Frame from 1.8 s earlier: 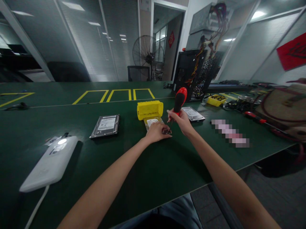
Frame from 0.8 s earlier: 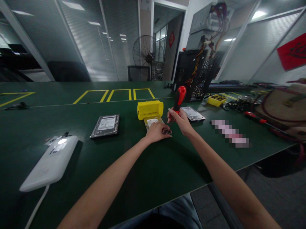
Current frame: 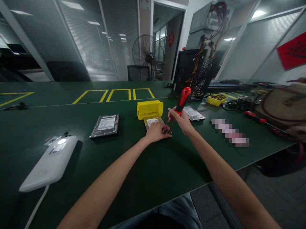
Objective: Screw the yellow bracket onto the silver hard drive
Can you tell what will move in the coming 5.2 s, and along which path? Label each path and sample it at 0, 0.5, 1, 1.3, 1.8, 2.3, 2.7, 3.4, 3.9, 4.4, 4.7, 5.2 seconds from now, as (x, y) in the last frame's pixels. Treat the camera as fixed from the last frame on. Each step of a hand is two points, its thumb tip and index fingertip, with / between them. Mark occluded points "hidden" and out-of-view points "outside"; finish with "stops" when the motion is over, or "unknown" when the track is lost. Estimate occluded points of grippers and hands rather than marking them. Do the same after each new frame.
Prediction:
red and black screwdriver: (181, 105) (175, 103) (178, 104) (178, 103) (178, 103) (174, 104) (176, 104) (179, 104) (176, 103) (177, 103) (177, 103) (180, 105)

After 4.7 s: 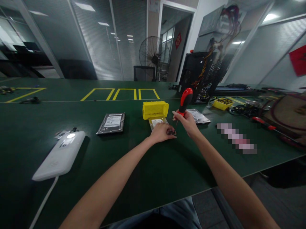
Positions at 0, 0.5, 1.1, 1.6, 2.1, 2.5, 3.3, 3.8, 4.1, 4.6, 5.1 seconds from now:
red and black screwdriver: (184, 105) (187, 107) (185, 105) (183, 104) (182, 105) (184, 105) (189, 107) (186, 106) (187, 106) (189, 107) (189, 108)
right hand: (173, 113)/(175, 114) (173, 113)/(176, 115) (177, 111)/(176, 114) (177, 111)/(175, 113) (174, 113)/(175, 114) (177, 111)/(176, 112) (179, 110)/(183, 105) (180, 109)/(180, 107) (178, 111)/(182, 108) (178, 109)/(182, 112) (195, 104)/(183, 111)

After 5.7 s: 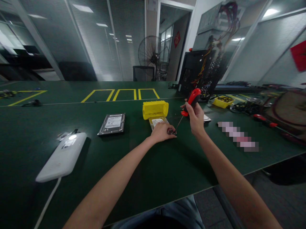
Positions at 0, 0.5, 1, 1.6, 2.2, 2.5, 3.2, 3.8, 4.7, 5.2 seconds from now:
red and black screwdriver: (189, 106) (190, 106) (191, 106) (192, 106) (192, 107) (193, 107) (194, 109) (192, 108) (188, 107) (189, 106)
right hand: (186, 104)/(186, 103) (185, 104)/(187, 103) (195, 103)/(189, 102) (190, 103)/(203, 89) (199, 101)/(203, 90) (196, 102)/(203, 88) (207, 97)/(197, 94) (192, 102)/(192, 102) (183, 108)/(184, 98) (182, 107)/(184, 104)

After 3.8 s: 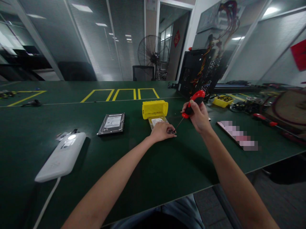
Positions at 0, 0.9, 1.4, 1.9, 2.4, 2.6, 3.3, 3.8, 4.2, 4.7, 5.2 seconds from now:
red and black screwdriver: (191, 107) (188, 106) (189, 105) (186, 104) (185, 105) (186, 106) (189, 106) (189, 105) (185, 104) stops
right hand: (191, 102)/(191, 102) (182, 107)/(183, 97) (182, 106)/(183, 104) (181, 108)/(180, 99) (176, 110)/(179, 103) (175, 112)/(179, 107) (185, 106)/(182, 103) (181, 105)/(183, 107) (179, 109)/(178, 101) (175, 111)/(177, 106) (174, 111)/(177, 109)

